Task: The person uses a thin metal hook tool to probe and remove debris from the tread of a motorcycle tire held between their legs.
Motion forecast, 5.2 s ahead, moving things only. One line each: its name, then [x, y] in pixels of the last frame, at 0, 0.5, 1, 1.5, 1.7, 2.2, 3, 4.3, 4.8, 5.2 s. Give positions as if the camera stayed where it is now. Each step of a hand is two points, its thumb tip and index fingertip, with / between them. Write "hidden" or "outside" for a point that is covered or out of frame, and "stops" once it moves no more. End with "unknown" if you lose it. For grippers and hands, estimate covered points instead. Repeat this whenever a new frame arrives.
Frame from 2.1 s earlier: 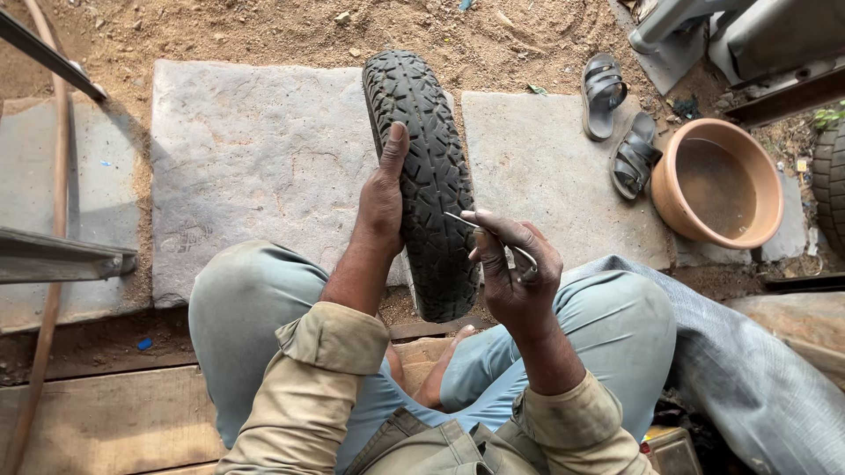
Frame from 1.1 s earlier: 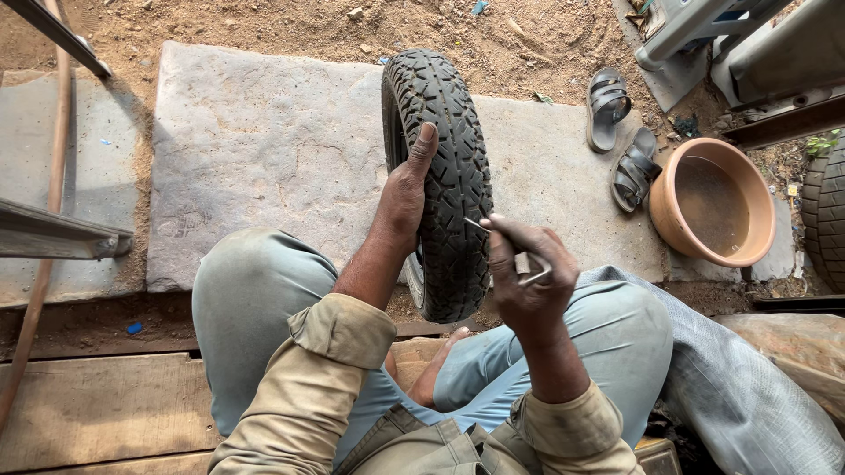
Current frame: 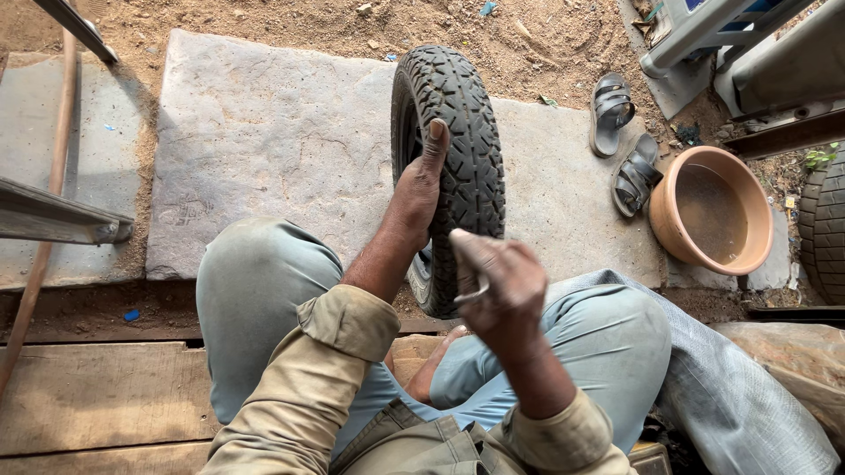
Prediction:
black treaded motorcycle tire: [459, 179] [453, 179] [452, 180] [455, 154] [454, 155] [466, 187] [464, 190] [472, 202] [464, 195] [458, 193]
thin metal hook tool: [473, 268] [496, 241] [521, 244] [537, 233] [531, 234] [528, 240] [566, 190] [542, 182] [536, 205] [532, 199]
left hand: [432, 130]/[470, 151] [424, 128]/[468, 148] [421, 121]/[463, 141] [434, 133]/[465, 141] [429, 131]/[464, 143] [448, 144]/[475, 158] [440, 146]/[471, 158] [454, 167]/[481, 177] [442, 155]/[471, 168] [436, 154]/[459, 162]
right hand: [454, 248]/[457, 232] [480, 236]/[477, 221] [508, 243]/[508, 228] [529, 229]/[531, 209] [523, 231]/[523, 211] [520, 238]/[519, 221] [560, 189]/[558, 175] [540, 171]/[531, 166] [529, 200]/[529, 187] [533, 187]/[532, 173]

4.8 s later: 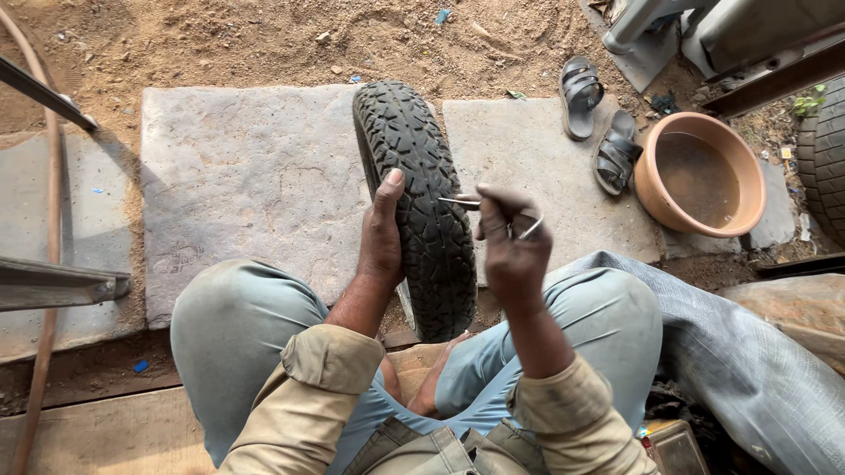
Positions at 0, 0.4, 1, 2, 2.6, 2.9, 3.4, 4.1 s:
black treaded motorcycle tire: [424, 208] [418, 207] [412, 207] [411, 211] [409, 203] [410, 201] [410, 197] [408, 188]
thin metal hook tool: [492, 208] [487, 203] [473, 213] [519, 200] [496, 236] [492, 232] [484, 229] [480, 220]
left hand: [392, 174]/[429, 180] [386, 174]/[418, 175] [373, 168]/[399, 162] [373, 163]/[407, 162] [363, 158]/[394, 153] [366, 156]/[397, 153] [357, 151]/[398, 149] [365, 156]/[411, 158]
right hand: [484, 205]/[482, 192] [485, 191]/[483, 178] [471, 213]/[470, 196] [526, 201]/[513, 190] [497, 226]/[485, 219] [494, 223]/[482, 215] [474, 224]/[468, 213] [470, 222]/[467, 206]

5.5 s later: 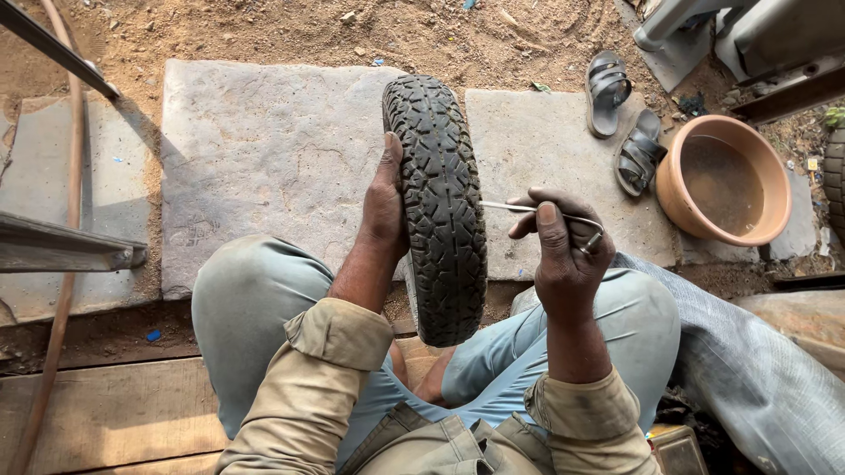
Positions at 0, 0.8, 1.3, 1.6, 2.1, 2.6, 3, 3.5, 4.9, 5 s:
black treaded motorcycle tire: [440, 208] [444, 192] [445, 191] [437, 187] [440, 188] [449, 221] [450, 222] [452, 216] [443, 200] [444, 200]
thin metal hook tool: [543, 211] [525, 204] [548, 202] [532, 217] [537, 215] [547, 220] [540, 225] [537, 222] [531, 213] [531, 212]
left hand: [387, 138]/[434, 136] [406, 138]/[449, 141] [409, 144]/[451, 148] [393, 137]/[433, 133] [399, 137]/[440, 139] [404, 142]/[443, 141] [407, 141]/[437, 138] [402, 138]/[435, 135] [400, 138]/[444, 139] [402, 139]/[444, 140]
right hand: [547, 208]/[536, 193] [524, 205]/[519, 188] [550, 201]/[543, 185] [534, 209]/[523, 195] [541, 206]/[530, 192] [552, 211]/[541, 194] [541, 213]/[530, 199] [537, 216]/[528, 200] [532, 210]/[524, 195] [532, 210]/[525, 195]

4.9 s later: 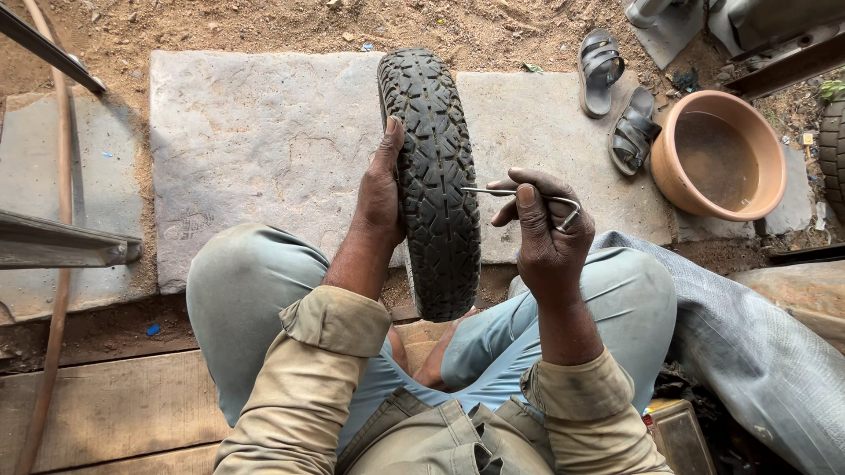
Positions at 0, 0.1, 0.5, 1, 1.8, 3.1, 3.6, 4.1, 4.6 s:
thin metal hook tool: [523, 194] [523, 193] [529, 194] [512, 200] [530, 193] [524, 191] [523, 189] [523, 196] [510, 209]
left hand: [389, 122]/[434, 123] [390, 123]/[433, 124] [391, 124]/[435, 126] [389, 125]/[433, 131] [383, 125]/[424, 126] [391, 128]/[435, 132] [403, 134]/[442, 143] [390, 125]/[428, 132] [374, 119]/[416, 120]
right hand: [523, 191]/[516, 176] [524, 191]/[516, 176] [529, 189]/[521, 174] [508, 197]/[504, 180] [528, 193]/[523, 173] [525, 180]/[510, 170] [523, 176]/[505, 169] [521, 185]/[511, 173] [503, 200]/[501, 182]

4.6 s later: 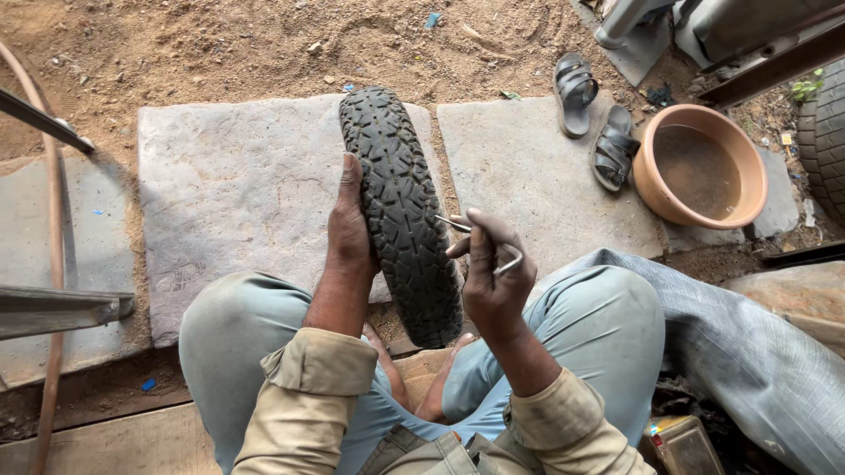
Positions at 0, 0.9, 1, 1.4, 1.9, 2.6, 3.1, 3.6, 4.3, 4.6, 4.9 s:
black treaded motorcycle tire: [403, 216] [400, 215] [401, 215] [402, 213] [404, 210] [410, 205] [421, 194] [418, 195] [428, 229] [429, 229] [436, 235]
thin metal hook tool: [482, 237] [485, 214] [485, 214] [512, 210] [501, 228] [497, 229] [512, 216] [505, 217] [517, 214] [509, 225] [493, 222]
left hand: [346, 159]/[389, 155] [344, 162]/[383, 153] [344, 161]/[383, 154] [343, 159]/[383, 152] [344, 158]/[385, 151] [350, 160]/[402, 152] [376, 171]/[434, 179] [371, 173]/[421, 179] [387, 174]/[414, 169] [388, 173]/[416, 171] [411, 182]/[436, 194]
right hand: [475, 229]/[471, 212] [489, 197]/[471, 192] [490, 200]/[473, 195] [521, 201]/[505, 194] [500, 221]/[488, 210] [487, 222]/[481, 212] [507, 210]/[501, 201] [500, 213]/[494, 201] [519, 214]/[512, 198] [510, 221]/[504, 203] [490, 213]/[495, 183]

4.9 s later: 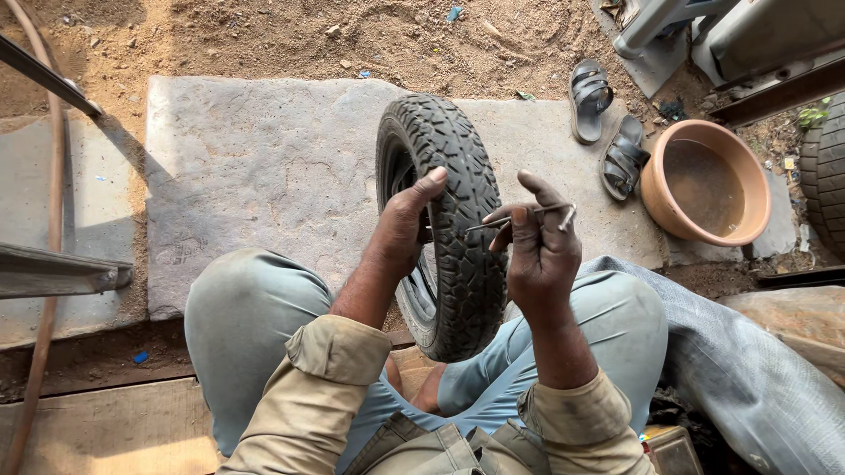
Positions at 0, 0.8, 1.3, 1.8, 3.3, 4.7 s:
black treaded motorcycle tire: [456, 227] [452, 232] [444, 229] [431, 226] stops
thin metal hook tool: [520, 218] [512, 205] [514, 219] [538, 211] [521, 205] [505, 208]
left hand: [437, 172]/[458, 187] [443, 181]/[464, 199] [415, 166]/[445, 171] [392, 157]/[423, 162] stops
right hand: [519, 208]/[524, 179] [512, 187]/[495, 174] [513, 212]/[502, 197] [540, 213]/[529, 200] [525, 201]/[508, 201] [513, 206]/[495, 202]

